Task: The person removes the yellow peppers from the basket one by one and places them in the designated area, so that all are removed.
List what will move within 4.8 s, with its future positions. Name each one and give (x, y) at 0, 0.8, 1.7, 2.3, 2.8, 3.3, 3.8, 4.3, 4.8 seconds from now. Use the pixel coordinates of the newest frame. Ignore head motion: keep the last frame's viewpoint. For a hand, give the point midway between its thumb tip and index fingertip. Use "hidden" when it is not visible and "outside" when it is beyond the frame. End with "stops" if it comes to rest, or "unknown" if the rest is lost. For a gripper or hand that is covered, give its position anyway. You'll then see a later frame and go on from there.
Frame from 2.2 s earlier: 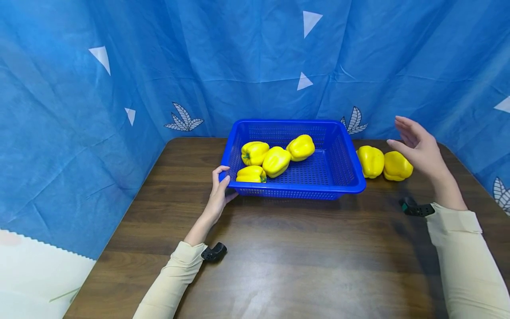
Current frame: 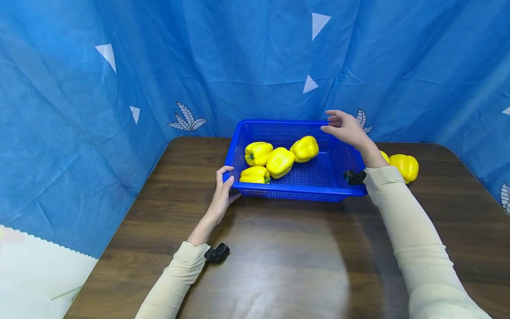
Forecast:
yellow bell pepper: (305, 149) (305, 149) (303, 150) (308, 152) (311, 150) (313, 144) (319, 139) (328, 136) (339, 132)
right hand: (326, 119) (305, 135) (298, 144) (304, 150) (307, 146) (311, 142) (317, 138) (326, 134) (337, 132)

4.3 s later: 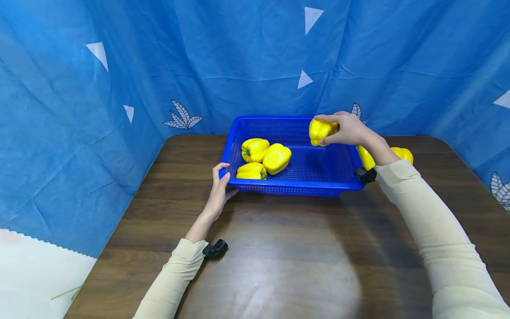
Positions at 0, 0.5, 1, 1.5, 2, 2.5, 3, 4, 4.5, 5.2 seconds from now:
yellow bell pepper: (323, 130) (333, 126) (345, 124) (363, 125) (378, 129) (396, 134) (414, 142) (434, 151) (437, 161) (431, 169)
right hand: (321, 128) (332, 126) (346, 124) (366, 125) (383, 130) (402, 136) (417, 143) (441, 151) (443, 159) (438, 165)

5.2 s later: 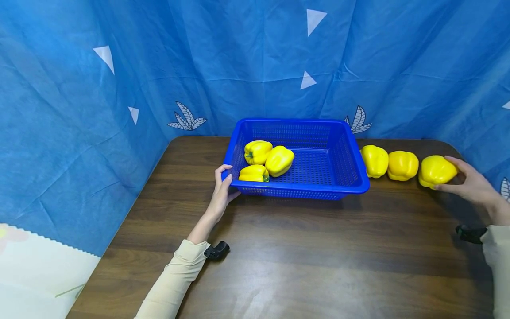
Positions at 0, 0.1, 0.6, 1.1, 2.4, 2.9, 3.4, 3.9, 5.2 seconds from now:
right hand: (444, 169) (443, 169) (445, 168) (442, 168) (441, 167) (443, 167) (446, 166) (451, 166) (438, 148)

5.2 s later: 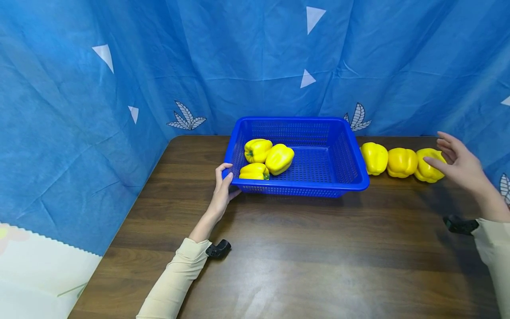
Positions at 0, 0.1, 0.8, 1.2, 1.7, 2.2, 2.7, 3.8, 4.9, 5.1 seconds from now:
right hand: (437, 145) (435, 144) (404, 139) (386, 137) (362, 137) (341, 140) (327, 139) (298, 150) (274, 156) (275, 156)

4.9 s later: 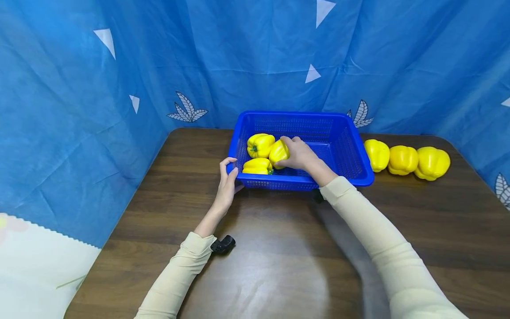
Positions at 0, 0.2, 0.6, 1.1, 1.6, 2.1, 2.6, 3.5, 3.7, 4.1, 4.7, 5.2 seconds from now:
yellow bell pepper: (280, 153) (281, 154) (284, 153) (286, 152) (300, 150) (305, 148) (313, 144) (327, 137) (333, 136) (345, 137) (365, 139) (382, 144)
right hand: (278, 151) (279, 152) (281, 152) (282, 152) (296, 149) (302, 147) (311, 145) (330, 137) (335, 136) (349, 137) (371, 140) (390, 144)

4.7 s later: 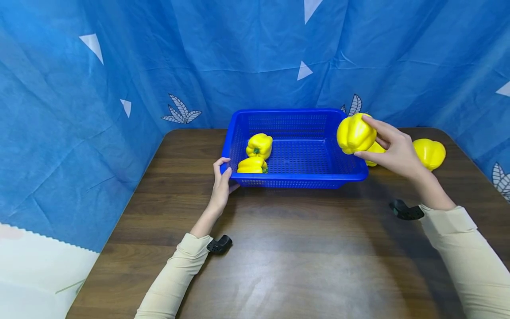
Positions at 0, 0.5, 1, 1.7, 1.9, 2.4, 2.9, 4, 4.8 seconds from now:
yellow bell pepper: (356, 134) (373, 138) (386, 152) (380, 170) (378, 172) (378, 177) stops
right hand: (364, 134) (382, 138) (393, 151) (387, 169) (386, 171) (387, 176) stops

